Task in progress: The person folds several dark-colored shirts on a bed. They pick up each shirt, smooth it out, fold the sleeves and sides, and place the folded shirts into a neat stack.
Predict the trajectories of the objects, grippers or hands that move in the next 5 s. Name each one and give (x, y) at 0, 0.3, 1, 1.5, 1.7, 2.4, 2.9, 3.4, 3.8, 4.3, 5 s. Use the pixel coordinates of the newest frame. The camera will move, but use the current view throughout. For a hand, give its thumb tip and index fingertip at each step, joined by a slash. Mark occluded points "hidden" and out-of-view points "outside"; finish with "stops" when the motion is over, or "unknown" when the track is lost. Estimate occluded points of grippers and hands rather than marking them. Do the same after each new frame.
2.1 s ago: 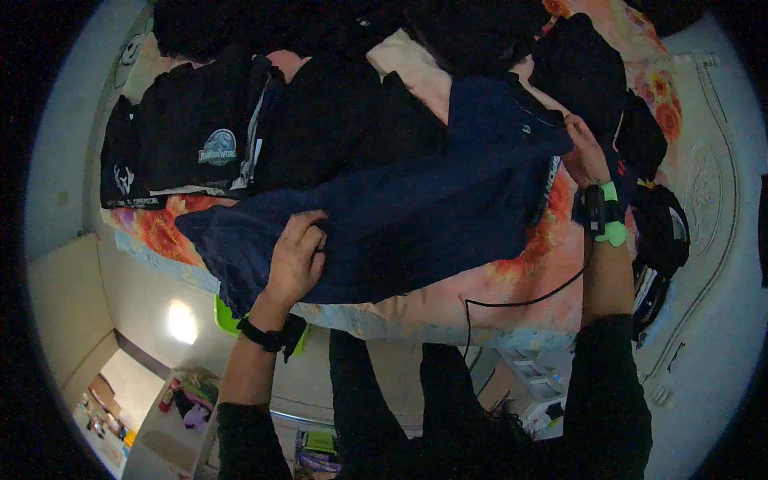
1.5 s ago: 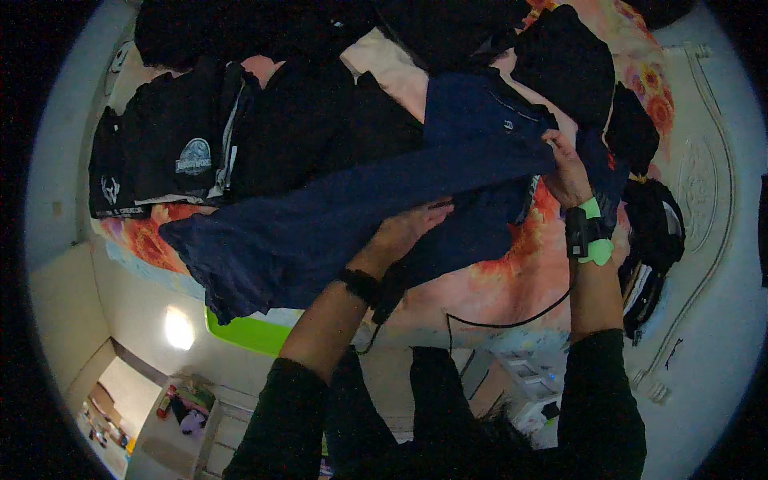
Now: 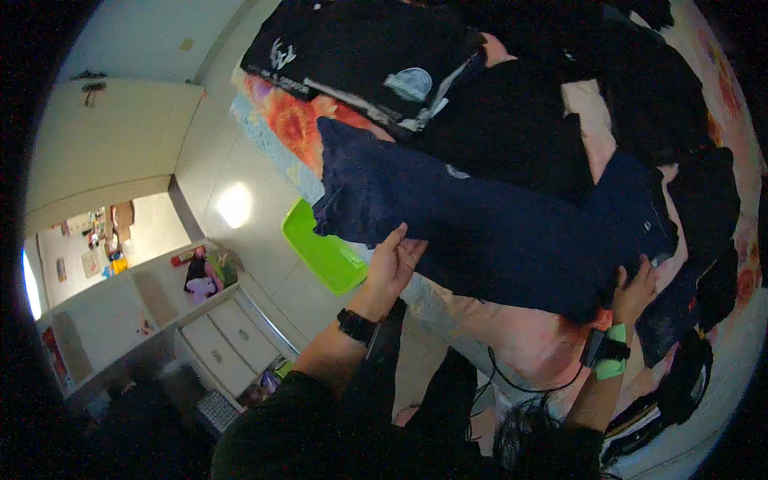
navy Adidas T-shirt: (470, 228) (440, 216) (433, 215) (438, 209) (432, 207) (439, 209) (465, 214) (485, 228) (478, 222) (443, 217) (435, 208)
left hand: (398, 222)/(407, 226) (355, 224)/(365, 233) (340, 215)/(322, 205) (359, 202)/(358, 189) (362, 188)/(366, 176) (351, 217)/(351, 212) (378, 233)/(375, 225) (452, 271)/(460, 242) (506, 274)/(526, 249) (442, 235)/(474, 220) (450, 242)/(435, 210)
right hand: (628, 269)/(647, 258) (519, 244)/(532, 210) (382, 259)/(369, 221) (373, 192)/(373, 182) (371, 197)/(374, 190) (406, 286)/(406, 277) (408, 259)/(417, 246) (599, 304)/(599, 305) (596, 267)/(596, 277) (520, 279)/(537, 267) (537, 254)/(556, 244)

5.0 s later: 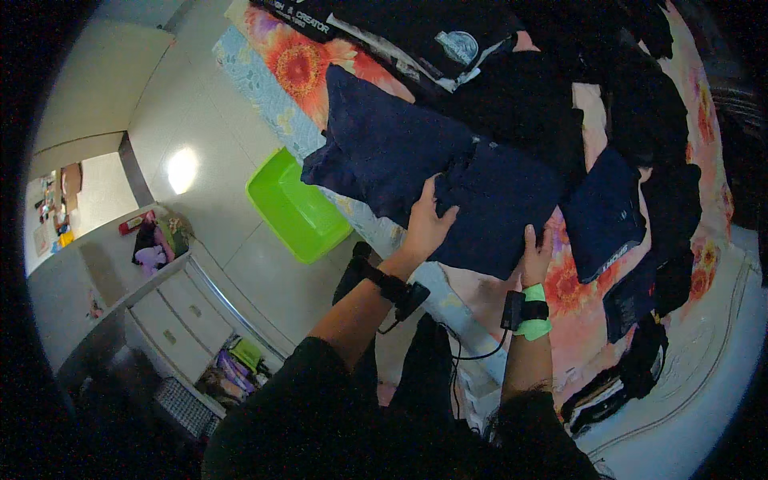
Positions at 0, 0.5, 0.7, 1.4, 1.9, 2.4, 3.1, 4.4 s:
navy Adidas T-shirt: (438, 174) (434, 168) (434, 168) (430, 172) (354, 144) (365, 152) (440, 180) (429, 6)
left hand: (459, 207)/(446, 175) (439, 200)/(439, 200) (448, 205)/(442, 200) (469, 239)/(472, 204) (370, 184)/(393, 174) (323, 184)/(338, 175) (408, 298)/(369, 210) (362, 10)/(356, 22)
right hand: (530, 228)/(543, 222) (485, 238)/(489, 223) (468, 234)/(475, 216) (535, 237)/(542, 223) (357, 176)/(362, 153) (386, 151)/(418, 132) (505, 184)/(475, 159) (461, 51)/(470, 65)

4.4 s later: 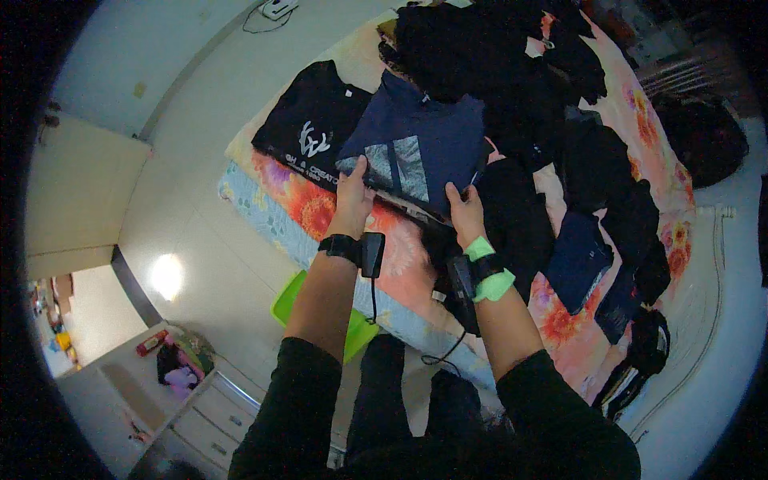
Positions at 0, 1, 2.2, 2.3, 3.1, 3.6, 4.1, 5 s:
navy Adidas T-shirt: (416, 144) (412, 144) (412, 152) (413, 149) (425, 149) (429, 148) (442, 146) (429, 157)
black drawstring pants: (510, 222) (510, 222) (510, 222) (510, 222) (510, 222) (510, 222) (510, 222) (498, 236)
left hand: (364, 157)/(354, 162) (424, 188)/(429, 160) (370, 173)/(350, 153) (378, 165)/(357, 139) (411, 127)/(402, 101) (419, 123)/(416, 102) (408, 132)/(408, 96) (414, 266)/(410, 239)
right hand: (450, 184)/(456, 188) (460, 136)/(471, 123) (415, 75)/(418, 78) (411, 80)/(417, 81) (481, 142)/(485, 147) (452, 177)/(464, 174) (461, 187)/(471, 168) (503, 223)/(505, 214)

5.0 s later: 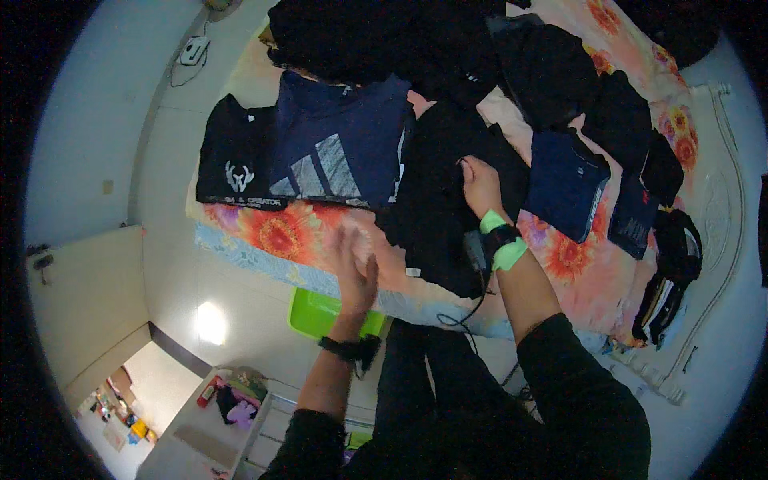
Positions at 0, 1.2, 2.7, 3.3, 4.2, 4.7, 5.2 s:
black drawstring pants: (450, 192) (598, 384) (636, 415) hidden (498, 371) (511, 373) (488, 384)
left hand: (369, 254)/(353, 230) (599, 415)/(619, 344) (649, 377)/(673, 360) unknown
right hand: (456, 173)/(456, 162) (678, 376)/(696, 330) (694, 412)/(703, 409) unknown

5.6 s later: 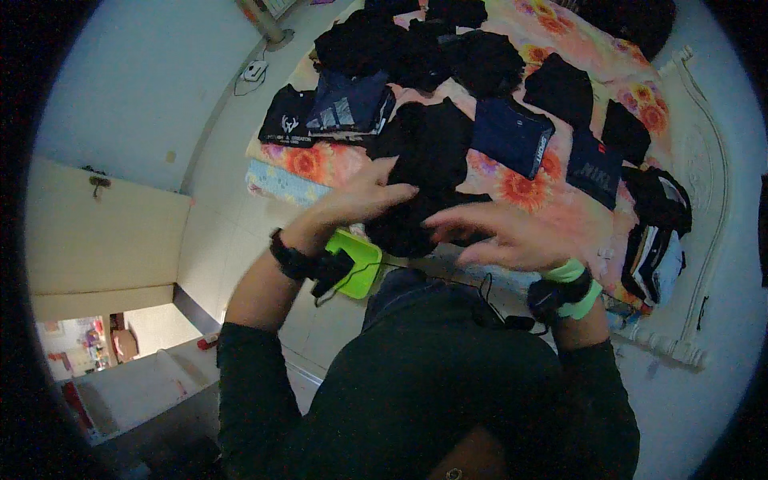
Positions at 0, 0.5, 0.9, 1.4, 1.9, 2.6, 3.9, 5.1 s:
black drawstring pants: (414, 216) (582, 207) (439, 230) (472, 231) (483, 235) (528, 266) (445, 218) (610, 176)
left hand: (417, 196)/(421, 179) (393, 388)/(510, 204) (355, 146)/(360, 119) (391, 208)/(400, 211) (391, 185)/(415, 188) (436, 255)/(442, 241) (403, 219)/(411, 221) (542, 207)/(546, 203)
right hand: (462, 256)/(438, 206) (495, 175)/(476, 154) (436, 266)/(423, 255) (474, 264)/(462, 258) (455, 257)/(443, 251) (512, 276)/(496, 270) (496, 244)/(489, 233) (611, 251)/(616, 234)

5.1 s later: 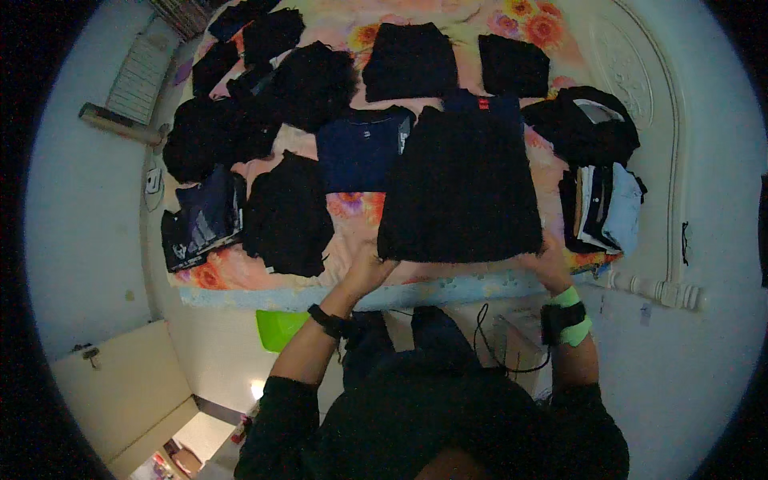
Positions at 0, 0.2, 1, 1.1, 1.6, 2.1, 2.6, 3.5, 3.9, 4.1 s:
black drawstring pants: (460, 186) (445, 225) (438, 230) (439, 227) (432, 184) (428, 187) (443, 259) (448, 213) (431, 217) (431, 217)
left hand: (396, 255)/(398, 248) (408, 282)/(411, 279) (432, 271)/(423, 268) (434, 266)/(427, 266) (403, 206)/(395, 198) (411, 202)/(404, 205) (405, 268)/(407, 250) (332, 257)/(319, 246) (301, 264)/(297, 270) (299, 262)/(298, 265)
right hand: (516, 257)/(521, 228) (483, 276)/(493, 263) (470, 266)/(479, 257) (474, 257)/(479, 246) (467, 191)/(475, 182) (452, 210)/(467, 192) (495, 288)/(495, 269) (447, 234)/(449, 210) (350, 246)/(350, 237) (315, 237)/(318, 236)

